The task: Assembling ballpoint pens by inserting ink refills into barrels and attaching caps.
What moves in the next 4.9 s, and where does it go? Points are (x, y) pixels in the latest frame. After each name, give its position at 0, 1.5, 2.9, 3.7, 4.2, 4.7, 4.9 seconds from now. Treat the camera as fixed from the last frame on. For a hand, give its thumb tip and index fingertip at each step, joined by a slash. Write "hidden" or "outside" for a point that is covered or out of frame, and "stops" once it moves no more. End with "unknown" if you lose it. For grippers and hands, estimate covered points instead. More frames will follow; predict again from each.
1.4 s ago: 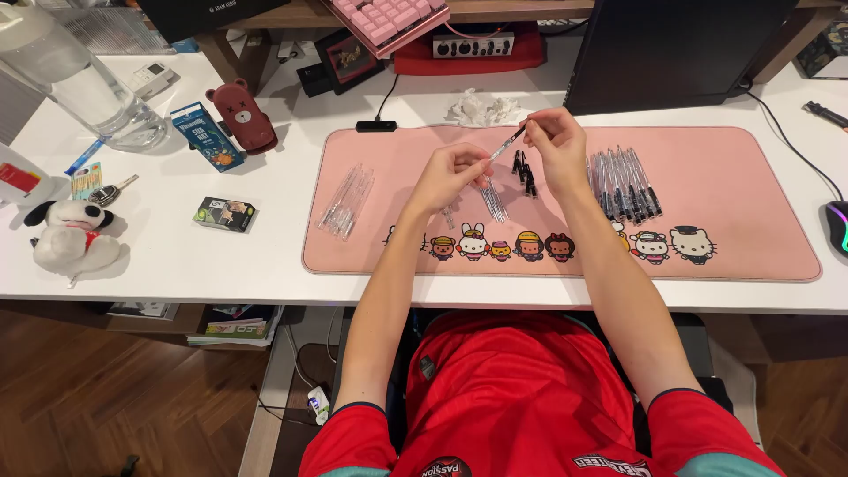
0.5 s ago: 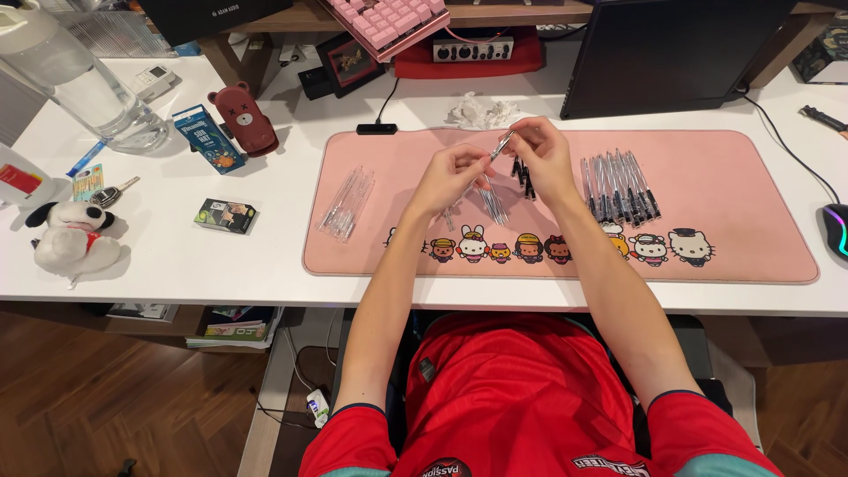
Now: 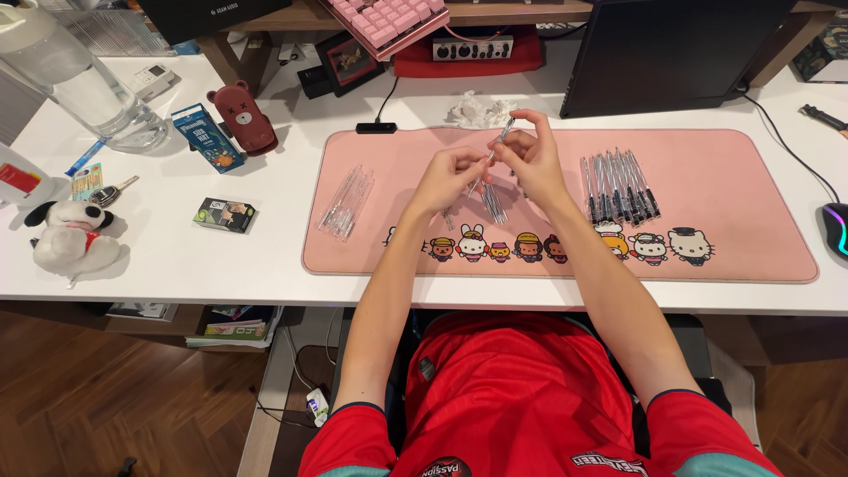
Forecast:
clear pen with black cap: (493, 155) (491, 157) (502, 146) (504, 145) (490, 140) (460, 128) (458, 130)
left hand: (489, 164)/(495, 162) (488, 165)/(495, 165) (467, 128)/(497, 146) (468, 132)/(498, 147) (483, 153)/(484, 136) (464, 135)/(464, 128) (465, 133)/(469, 130)
right hand: (494, 149)/(512, 114) (496, 147)/(510, 114) (517, 131)/(528, 107) (518, 133)/(534, 105) (518, 130)/(523, 125) (500, 142)/(498, 139) (500, 142)/(494, 141)

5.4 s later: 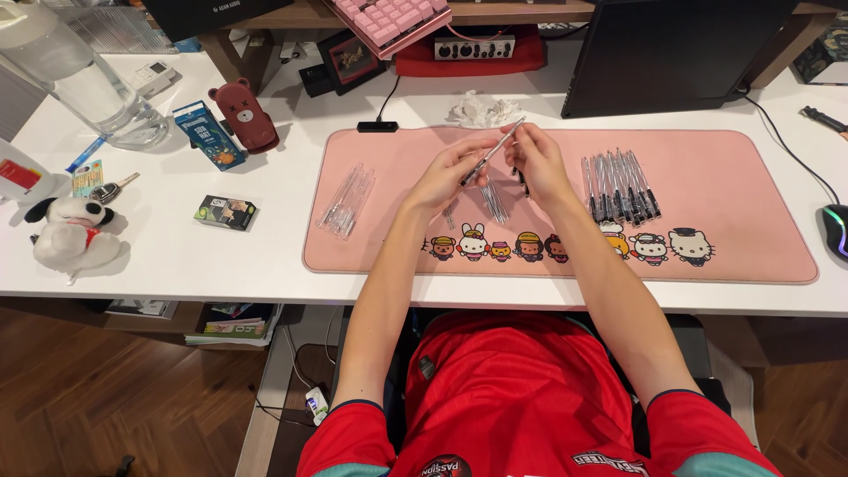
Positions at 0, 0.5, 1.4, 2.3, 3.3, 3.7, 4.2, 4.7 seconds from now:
clear pen with black cap: (493, 151) (502, 133) (478, 143) (499, 199) (602, 190) (589, 192) hidden hidden
left hand: (484, 150)/(497, 140) (463, 134)/(480, 132) (482, 141)/(495, 143) (511, 190)/(500, 212) (456, 142)/(460, 146) (397, 149)/(391, 144) (368, 202)/(356, 192) (374, 180)/(365, 185)
right hand: (519, 128)/(503, 128) (541, 119)/(534, 127) (509, 139)/(495, 132) (521, 193)/(520, 185) (618, 192)/(628, 189) (588, 172)/(601, 173) (537, 167)/(546, 163) (511, 114)/(513, 103)

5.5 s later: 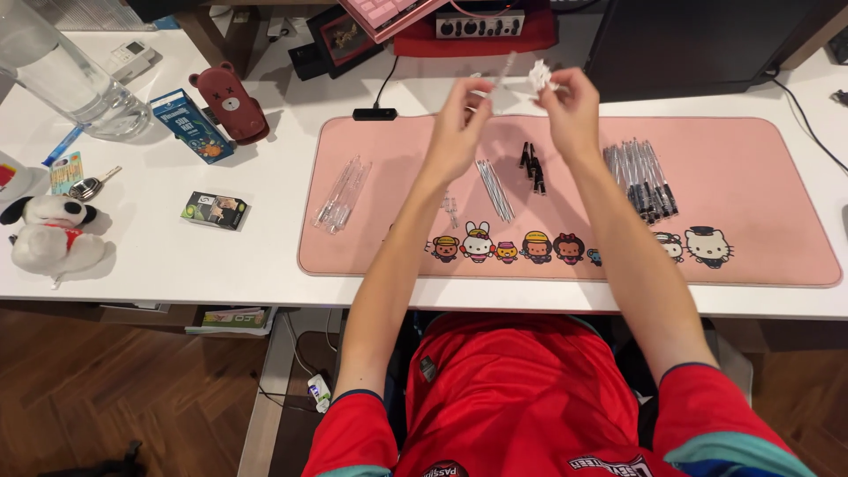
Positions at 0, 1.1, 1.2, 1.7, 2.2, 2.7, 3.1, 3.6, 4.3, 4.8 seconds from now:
clear pen barrel: (496, 87) (525, 125) (526, 124) (541, 113) (545, 107) (546, 107) (553, 106) (546, 107) (556, 108) (560, 110)
crumpled white tissue: (539, 77) (531, 117) (530, 117) (539, 111) (531, 117) (530, 119) (552, 105) (531, 118) (552, 106) (571, 97)
left hand: (488, 100)/(494, 88) (523, 133)/(521, 140) (523, 134)/(522, 141) (520, 139)/(517, 136) (529, 143)/(517, 141) (527, 141)/(520, 137) (527, 142)/(523, 140) (527, 143)/(522, 139) (518, 129)/(524, 150) (526, 142)/(527, 157)
right hand: (541, 86)/(546, 86) (521, 123)/(535, 123) (522, 121)/(538, 123) (538, 110)/(538, 101) (531, 109)/(529, 103) (536, 111)/(531, 111) (559, 99)/(553, 96) (540, 109)/(535, 110) (557, 99)/(551, 96) (574, 92)/(568, 87)

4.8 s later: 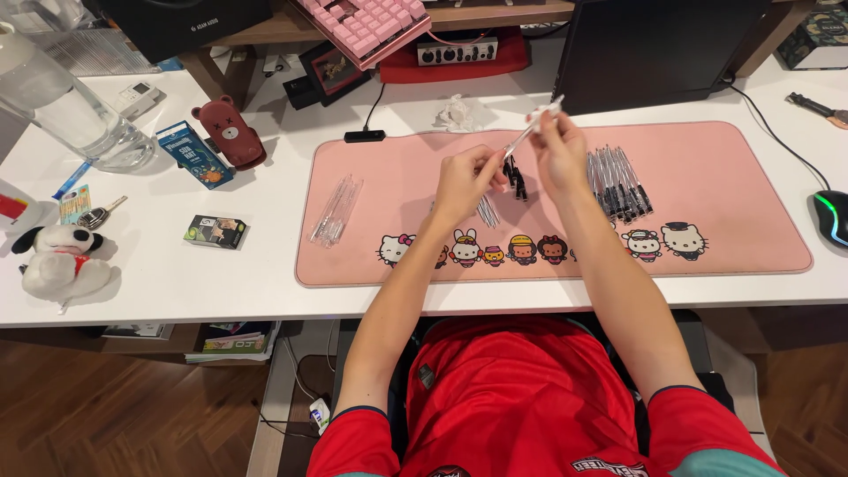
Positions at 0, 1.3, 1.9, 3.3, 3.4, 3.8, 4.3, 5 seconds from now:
clear pen barrel: (533, 126) (522, 134) (525, 131) (497, 126) (506, 131) (508, 143) (511, 149) (513, 149)
crumpled white tissue: (543, 114) (543, 119) (555, 117) (516, 128) (513, 132) (512, 137) (522, 129) (533, 124)
left hand: (503, 156)/(506, 170) (503, 156)/(490, 161) (496, 146)/(494, 161) (495, 145)/(498, 126) (502, 151)/(497, 134) (502, 159)/(499, 161) stops
right hand: (545, 109)/(540, 105) (549, 110)/(543, 116) (557, 108)/(554, 110) (518, 123)/(514, 124) (515, 126)/(513, 125) (510, 131)/(507, 130) (523, 118)/(518, 123) (530, 116)/(529, 118)

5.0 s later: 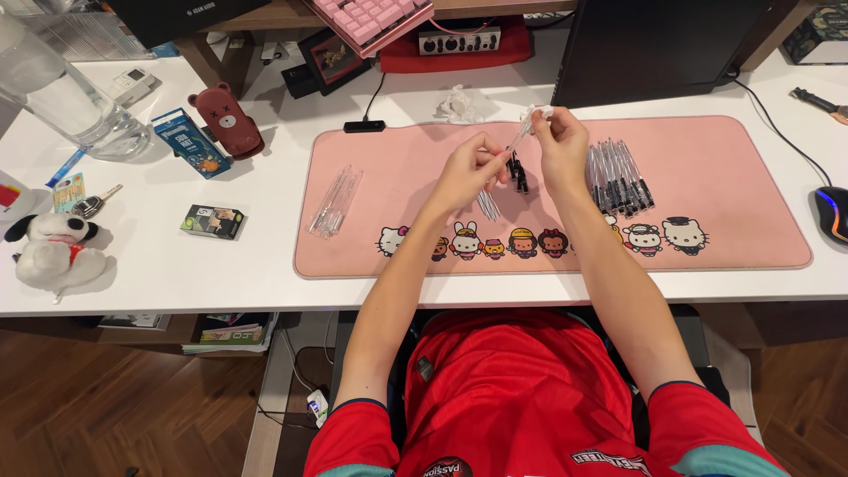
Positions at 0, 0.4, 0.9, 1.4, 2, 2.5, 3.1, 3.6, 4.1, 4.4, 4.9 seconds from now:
clear pen barrel: (514, 142) (514, 142) (517, 140) (515, 141) (497, 140) (502, 127) stops
crumpled white tissue: (535, 117) (537, 120) (545, 115) (541, 117) (514, 126) (530, 123) (519, 126) (506, 133) (514, 123) (512, 130) (506, 136)
left hand: (507, 156)/(505, 157) (508, 159)/(505, 159) (507, 152)/(507, 154) (506, 157)/(505, 155) (505, 152)/(498, 140) (497, 140)/(491, 134) (502, 152)/(497, 146) stops
right hand: (533, 108)/(532, 111) (534, 113)/(533, 114) (541, 108)/(538, 107) (537, 112)/(535, 108) (515, 125)/(511, 112) (533, 115)/(535, 108) (527, 115)/(522, 111) (521, 121)/(513, 123) (508, 124)/(515, 109) (519, 120)/(517, 115) (512, 126)/(509, 126)

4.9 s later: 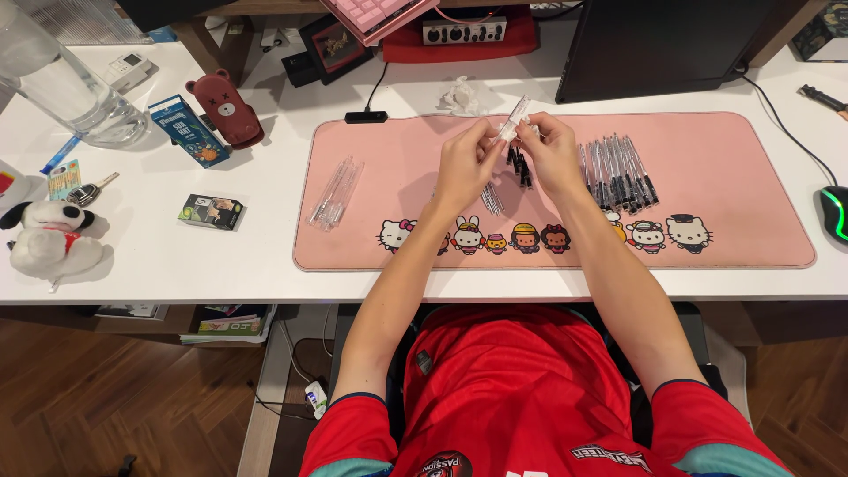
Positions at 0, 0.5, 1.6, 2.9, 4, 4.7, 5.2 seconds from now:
clear pen barrel: (509, 126) (507, 116) (435, 96) (433, 125) (503, 150) (496, 146) (446, 135)
crumpled white tissue: (511, 130) (512, 127) (501, 101) stops
thin ink refill: hidden hidden hidden hidden (521, 133) (505, 137) (446, 135)
left hand: (506, 145)/(499, 140) (503, 133)/(497, 125) (439, 110)/(444, 110) (432, 136)/(429, 134) (497, 156)/(507, 158) (496, 148)/(502, 144) (454, 132)/(454, 126)
right hand: (518, 121)/(514, 120) (512, 128)/(508, 123) (506, 119)/(507, 97) (456, 197)/(460, 193) (542, 112)/(542, 109) (531, 117)/(527, 105) (547, 108)/(540, 101)

